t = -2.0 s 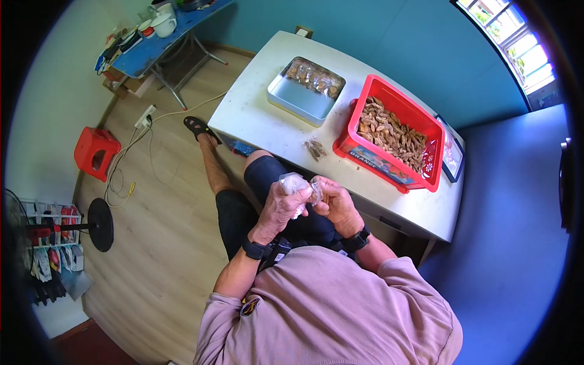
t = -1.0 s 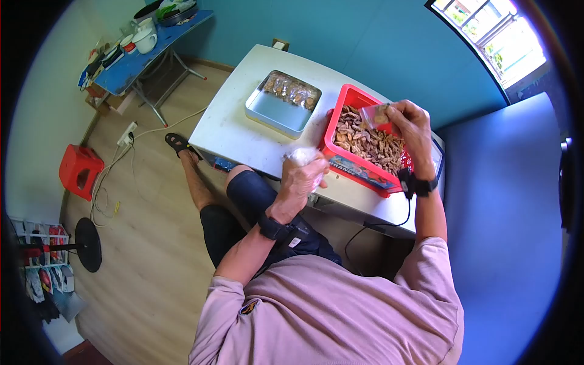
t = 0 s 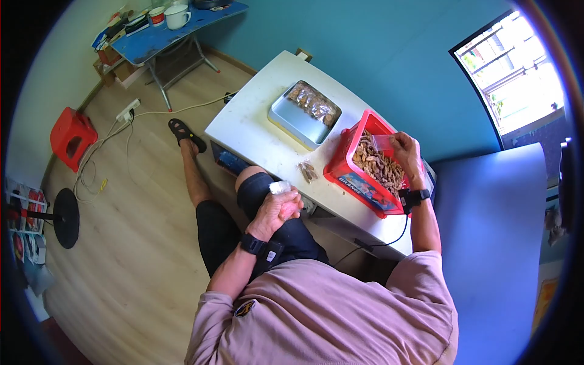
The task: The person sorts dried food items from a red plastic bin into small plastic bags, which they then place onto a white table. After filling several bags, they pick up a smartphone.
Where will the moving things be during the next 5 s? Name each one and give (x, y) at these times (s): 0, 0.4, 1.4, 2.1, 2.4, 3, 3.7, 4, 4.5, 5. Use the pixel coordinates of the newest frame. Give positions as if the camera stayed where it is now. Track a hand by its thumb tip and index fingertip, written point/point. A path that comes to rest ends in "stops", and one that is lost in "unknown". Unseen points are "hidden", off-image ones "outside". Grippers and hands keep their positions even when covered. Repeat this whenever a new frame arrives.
bunch of empty clear plastic bags: (281, 190) (282, 219) (273, 209) (280, 205) (282, 194) (345, 173) (291, 185) (284, 187) (289, 207) (280, 219)
small clear zip bag of dried food: (383, 142) (289, 213) hidden hidden hidden hidden hidden hidden hidden hidden
small clear zip bag of dried food: (308, 172) (308, 172) (305, 165) (311, 185) (299, 194) (361, 184) (387, 137) (386, 140) (331, 192) (282, 211)
left hand: (294, 192)/(296, 193) (278, 191)/(297, 210) (284, 217)/(282, 215) (292, 210)/(293, 208) (302, 198)/(301, 195) (365, 181)/(366, 174) (305, 188)/(307, 183) (296, 189)/(302, 186) (289, 186)/(308, 205) (287, 216)/(299, 222)
right hand: (390, 140)/(391, 140) (299, 207)/(296, 208) (307, 178)/(308, 156) (312, 189)/(309, 182) (302, 203)/(299, 188) (368, 180)/(363, 183) (397, 129)/(400, 132) (398, 126)/(400, 128) (335, 176)/(334, 179) (290, 212)/(284, 202)

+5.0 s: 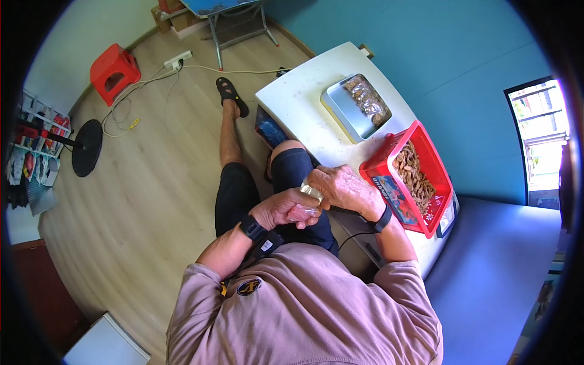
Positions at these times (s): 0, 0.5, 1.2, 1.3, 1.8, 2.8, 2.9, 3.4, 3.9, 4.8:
bunch of empty clear plastic bags: (308, 198) (316, 176) (307, 168) (306, 167) (308, 158) (304, 179) (303, 179) (301, 173) (309, 182) (323, 179)
small clear zip bag of dried food: hidden hidden (366, 102) (369, 102) (338, 149) (328, 185) (328, 185) (334, 185) (324, 193) (335, 196)
left hand: (317, 197)/(326, 207) (325, 185)/(328, 185) (314, 179)/(316, 180) (314, 178)/(315, 180) (323, 160)/(333, 158) (319, 187)/(325, 184) (318, 188)/(324, 184) (316, 182)/(316, 178) (327, 191)/(323, 192) (333, 193)/(333, 191)
right hand: (320, 194)/(318, 182) (383, 118)/(380, 113) (373, 108)/(373, 99) (378, 105)/(375, 96) (345, 157)/(346, 149) (337, 186)/(330, 185) (336, 185)/(330, 185) (341, 187)/(341, 188) (321, 200)/(325, 200) (345, 190)/(336, 191)

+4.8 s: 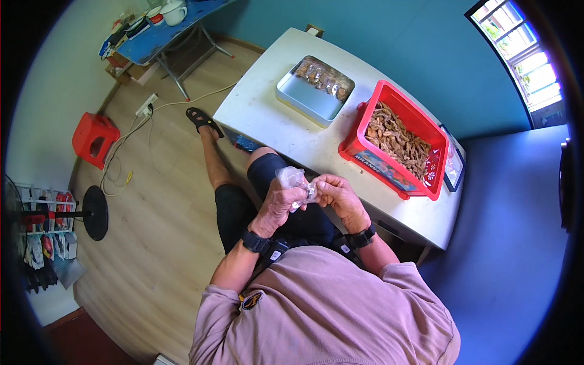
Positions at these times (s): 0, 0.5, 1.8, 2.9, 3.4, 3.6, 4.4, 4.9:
bunch of empty clear plastic bags: (290, 179) (324, 161) (288, 172) (291, 194) (292, 173) (284, 162) (277, 164) (272, 162)
small clear zip bag of dried food: (311, 191) (348, 176) (399, 114) (293, 189) hidden hidden hidden hidden
left hand: (304, 191)/(305, 187) (342, 171)/(340, 169) (303, 179)/(304, 177) (297, 202)/(307, 202) (299, 190)/(308, 183) (289, 166)/(303, 167) (284, 169)/(290, 174) (284, 169)/(291, 171)
right hand: (321, 181)/(313, 185) (363, 171)/(360, 177) (408, 104)/(410, 103) (287, 180)/(287, 178) (311, 125)/(307, 122) (328, 74)/(325, 73) (341, 95)/(341, 88) (344, 97)/(338, 95)

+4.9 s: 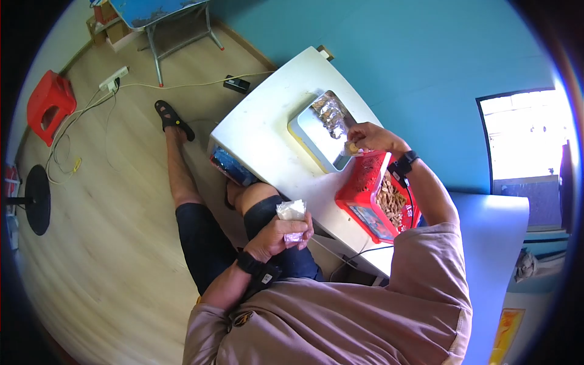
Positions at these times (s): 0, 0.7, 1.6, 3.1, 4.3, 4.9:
bunch of empty clear plastic bags: (291, 214) (311, 241) (314, 243) (308, 211) (306, 215) (304, 217)
small clear zip bag of dried food: (352, 147) (333, 245) (328, 244) (411, 184) (398, 176) (402, 180)
left hand: (307, 225)/(310, 226) (330, 247)/(323, 250) (325, 250)/(321, 250) (319, 215)/(320, 218) (320, 221)/(320, 227) (319, 222)/(320, 229)
right hand: (357, 148)/(350, 144) (337, 243)/(330, 232) (333, 243)/(333, 243) (418, 175)/(418, 177) (412, 173)/(412, 175) (416, 172)/(417, 178)

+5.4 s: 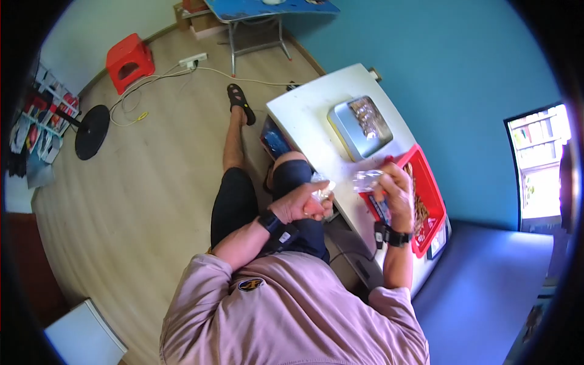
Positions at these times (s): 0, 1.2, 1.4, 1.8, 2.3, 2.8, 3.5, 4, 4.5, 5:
bunch of empty clear plastic bags: (320, 190) (311, 203) (317, 194) (317, 174) (315, 173) (299, 156) (314, 189) (318, 196) stops
small clear zip bag of dried food: (367, 181) (313, 198) hidden hidden hidden hidden hidden hidden hidden hidden
small clear zip bag of dried food: hidden hidden hidden (371, 127) (368, 126) (353, 142) (328, 200) (333, 205) (332, 207) (335, 211)
left hand: (327, 181)/(333, 197) (315, 213)/(323, 211) (319, 208)/(326, 206) (325, 182)/(330, 185) (320, 179)/(330, 183) (316, 155)/(322, 161) (327, 199)/(327, 202) (331, 205)/(331, 208) stops
right hand: (382, 175)/(379, 181) (316, 197)/(318, 190) (330, 183)/(332, 180) (378, 134)/(384, 134) (373, 136)/(377, 139) (363, 150)/(355, 140) (337, 197)/(335, 189) (331, 208)/(330, 211) (336, 207)/(331, 215) (334, 216)/(332, 217)

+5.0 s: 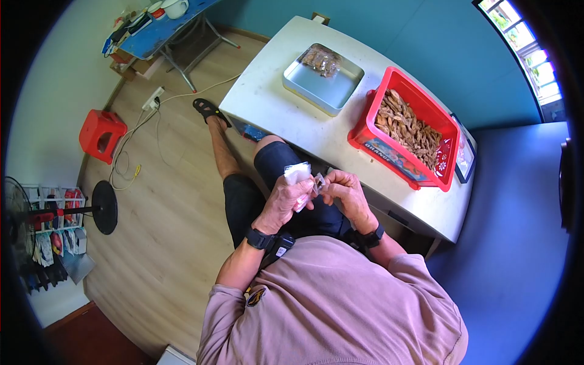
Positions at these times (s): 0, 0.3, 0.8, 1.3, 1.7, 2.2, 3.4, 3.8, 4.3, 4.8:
bunch of empty clear plastic bags: (297, 175) (292, 170) (291, 174) (292, 167) (333, 153) (306, 158) (295, 190) (302, 179) (283, 154) (284, 155)
small clear zip bag of dried food: (319, 183) (317, 180) (315, 181) (324, 177) (365, 163) (418, 103) (296, 182) hidden hidden hidden
left hand: (311, 182)/(315, 184) (306, 175)/(311, 178) (308, 182)/(307, 181) (308, 172)/(310, 168) (350, 162)/(351, 159) (320, 163)/(323, 160) (288, 162)/(313, 181) (309, 189)/(319, 190) (294, 166)/(297, 163) (291, 163)/(296, 165)
right hand: (325, 187)/(324, 190) (323, 184)/(322, 186) (321, 187)/(321, 190) (343, 174)/(328, 174) (378, 159)/(376, 160) (424, 96)/(424, 96) (299, 172)/(299, 167) (305, 168)/(306, 164) (319, 62)/(324, 58) (323, 65)/(331, 63)

